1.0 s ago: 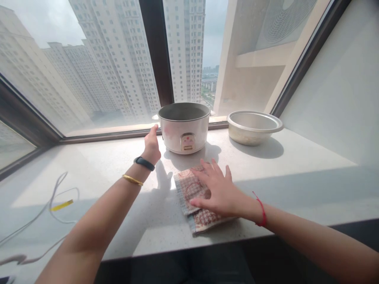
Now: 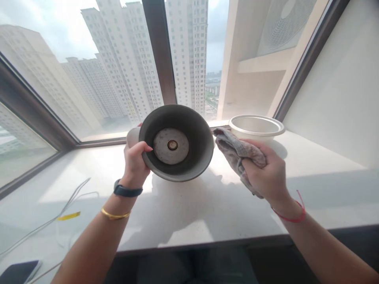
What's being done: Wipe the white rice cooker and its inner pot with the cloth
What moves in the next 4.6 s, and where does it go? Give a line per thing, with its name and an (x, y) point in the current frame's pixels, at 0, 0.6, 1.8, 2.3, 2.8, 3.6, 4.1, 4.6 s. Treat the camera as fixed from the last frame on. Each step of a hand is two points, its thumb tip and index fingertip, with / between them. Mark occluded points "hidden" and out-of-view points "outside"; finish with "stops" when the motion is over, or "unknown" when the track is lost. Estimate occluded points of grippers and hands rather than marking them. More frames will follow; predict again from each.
white rice cooker: (184, 138) (175, 154) (173, 163) (175, 153) (169, 157) (184, 162) (181, 159) (175, 165)
pink patterned cloth: (242, 159) (181, 169) (202, 165) (182, 181) (182, 185) (212, 168) (218, 139) (220, 158)
right hand: (242, 159)/(236, 145) (180, 181)/(175, 180) (211, 186)/(192, 173) (192, 195)/(184, 192) (189, 199)/(183, 196) (215, 179)/(197, 176) (206, 162)/(197, 162) (213, 173)/(209, 184)

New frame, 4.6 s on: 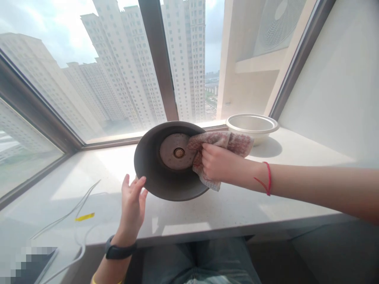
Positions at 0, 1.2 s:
white rice cooker: (175, 161) (190, 154)
pink patterned cloth: (214, 153) (191, 149)
left hand: (148, 174)/(135, 166) (169, 143)/(164, 136)
right hand: (210, 168)/(207, 178) (202, 143)/(195, 137)

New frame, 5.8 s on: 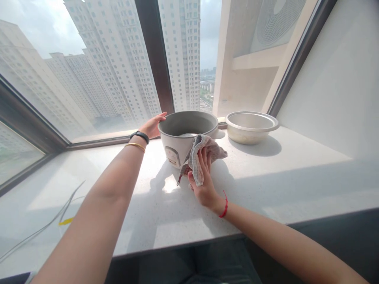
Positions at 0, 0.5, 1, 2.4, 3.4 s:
pink patterned cloth: (201, 155) (208, 151) (167, 160) (263, 148) (286, 173)
left hand: (167, 119)/(170, 115) (158, 130)/(158, 129) (162, 136)/(158, 135) (131, 148)/(120, 145) (147, 158)/(137, 153)
right hand: (189, 171)/(199, 150) (191, 164)/(208, 146) (160, 173)/(151, 161) (270, 138)/(257, 141) (270, 121)/(276, 114)

